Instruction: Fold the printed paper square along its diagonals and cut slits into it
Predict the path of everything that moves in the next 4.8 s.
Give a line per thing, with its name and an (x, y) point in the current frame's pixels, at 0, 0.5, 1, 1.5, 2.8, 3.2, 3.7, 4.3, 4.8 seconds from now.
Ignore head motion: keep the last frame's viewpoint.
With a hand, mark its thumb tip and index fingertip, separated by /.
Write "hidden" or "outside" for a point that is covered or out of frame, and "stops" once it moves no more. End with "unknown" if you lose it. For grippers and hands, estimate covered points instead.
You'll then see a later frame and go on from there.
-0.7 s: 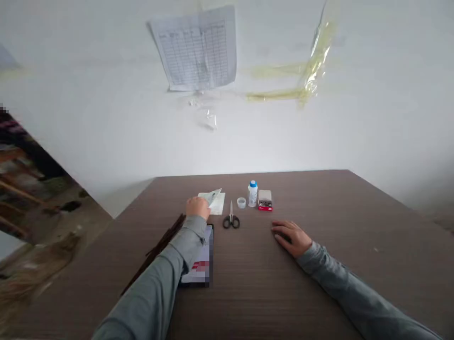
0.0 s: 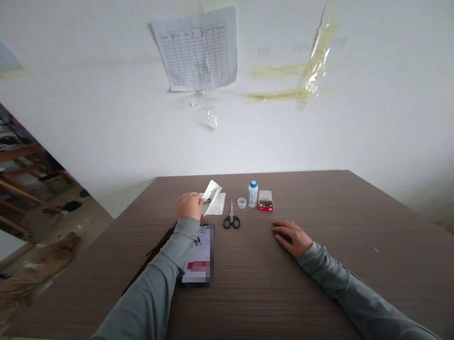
printed paper square: (210, 194) (223, 203) (245, 228) (254, 234) (257, 239) stops
left hand: (201, 199)/(204, 202) (213, 213)/(217, 219) (231, 240)/(237, 245) (240, 247)/(242, 252) (249, 250)/(256, 236) (248, 251)/(251, 234) (245, 251)/(242, 231) (252, 254)/(257, 234) (255, 254)/(257, 234)
right hand: (276, 234)/(268, 232) (275, 234)/(268, 232) (276, 233)/(270, 232) (274, 231)/(266, 228) (257, 247)/(250, 233) (265, 245)/(259, 229) (277, 238)/(269, 222) (264, 245)/(248, 229) (266, 245)/(249, 230)

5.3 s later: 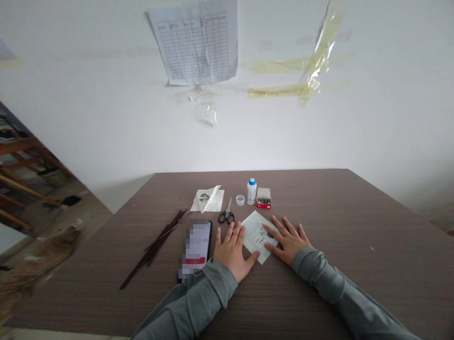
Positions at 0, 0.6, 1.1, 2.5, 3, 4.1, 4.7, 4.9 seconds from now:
left hand: (251, 251)/(248, 228) (250, 252)/(241, 227) (249, 251)/(242, 226) (241, 243)/(245, 246) (238, 239)/(249, 229) (241, 239)/(248, 237) stops
right hand: (268, 243)/(261, 225) (274, 238)/(270, 222) (275, 238)/(269, 217) (278, 236)/(271, 241) (279, 234)/(264, 221) (275, 234)/(263, 231) stops

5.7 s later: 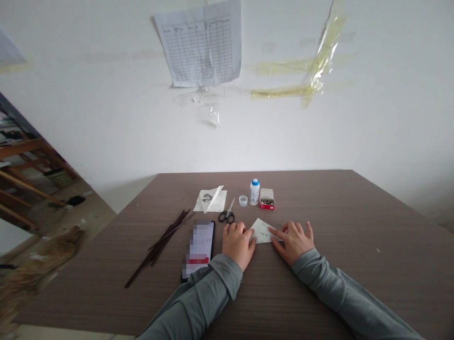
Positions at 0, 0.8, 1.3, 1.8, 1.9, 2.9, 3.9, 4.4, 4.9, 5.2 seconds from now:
left hand: (249, 238)/(253, 234) (252, 241)/(254, 235) (253, 241)/(254, 235) (253, 241)/(254, 236) (253, 240)/(253, 236) (253, 240)/(254, 236) (246, 242)/(253, 236) (233, 244)/(245, 239) (231, 243)/(245, 235) (243, 243)/(250, 235)
right hand: (275, 234)/(268, 229) (267, 236)/(266, 228) (283, 235)/(276, 222) (293, 237)/(283, 222) (295, 238)/(282, 222) (272, 235)/(269, 223) (274, 236)/(268, 224) (274, 235)/(268, 224) (275, 235)/(269, 223) (273, 238)/(267, 227)

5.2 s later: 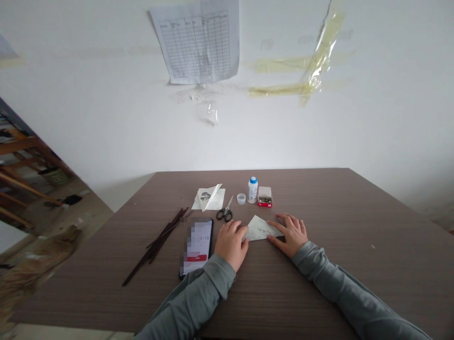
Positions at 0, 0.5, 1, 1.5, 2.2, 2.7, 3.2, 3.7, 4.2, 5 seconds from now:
left hand: (241, 239)/(248, 231) (247, 230)/(252, 225) (250, 230)/(250, 222) (245, 232)/(249, 221) (230, 230)/(237, 221) (229, 230)/(237, 218) (248, 231)/(250, 226) (251, 232)/(249, 223) (243, 232)/(244, 218) (230, 230)/(240, 223)
right hand: (270, 234)/(265, 223) (266, 229)/(261, 217) (261, 228)/(260, 216) (269, 228)/(264, 218) (287, 227)/(274, 221) (287, 228)/(273, 223) (266, 227)/(270, 224) (262, 229)/(269, 223) (271, 229)/(273, 222) (285, 229)/(277, 221)

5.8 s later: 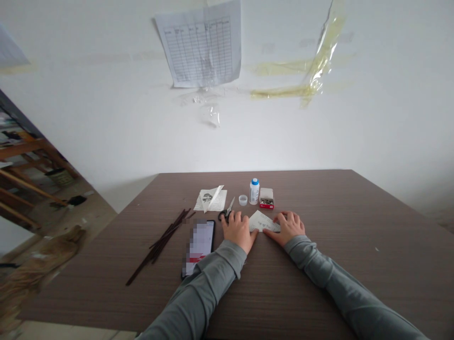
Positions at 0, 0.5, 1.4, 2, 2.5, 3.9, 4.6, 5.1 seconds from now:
left hand: (253, 230)/(250, 222) (255, 230)/(248, 219) (242, 232)/(247, 221) (232, 232)/(236, 220) (236, 229)/(240, 217) (241, 231)/(247, 230) (241, 230)/(247, 230) (239, 221)/(245, 218)
right hand: (266, 228)/(271, 224) (262, 227)/(271, 223) (279, 229)/(275, 221) (288, 229)/(279, 222) (287, 228)/(275, 219) (279, 226)/(272, 224) (281, 226)/(273, 223) (280, 221)/(277, 228)

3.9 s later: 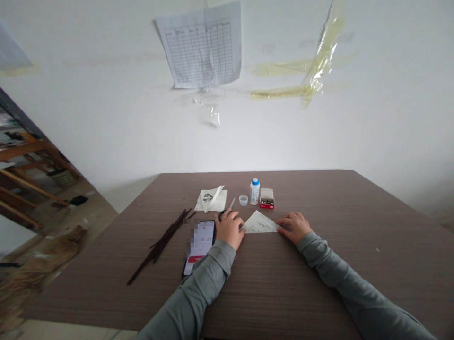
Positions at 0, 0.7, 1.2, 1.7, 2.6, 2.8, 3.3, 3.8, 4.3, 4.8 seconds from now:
printed paper square: (260, 224) (260, 223) (261, 220) (261, 224) (263, 235) (260, 231) stops
left hand: (240, 231)/(247, 230) (241, 231)/(247, 230) (239, 222)/(245, 218) (241, 222)/(244, 230) (247, 234)/(256, 231) (252, 236)/(256, 225) (253, 237)/(256, 223) (252, 239)/(247, 222) (251, 238)/(244, 221) (249, 237)/(250, 224)
right hand: (279, 226)/(272, 224) (281, 226)/(273, 224) (280, 221)/(277, 228) (277, 225)/(277, 231) (276, 229)/(266, 231) (268, 235)/(257, 227) (270, 238)/(257, 225) (271, 238)/(261, 224) (282, 233)/(274, 220) (284, 228)/(274, 225)

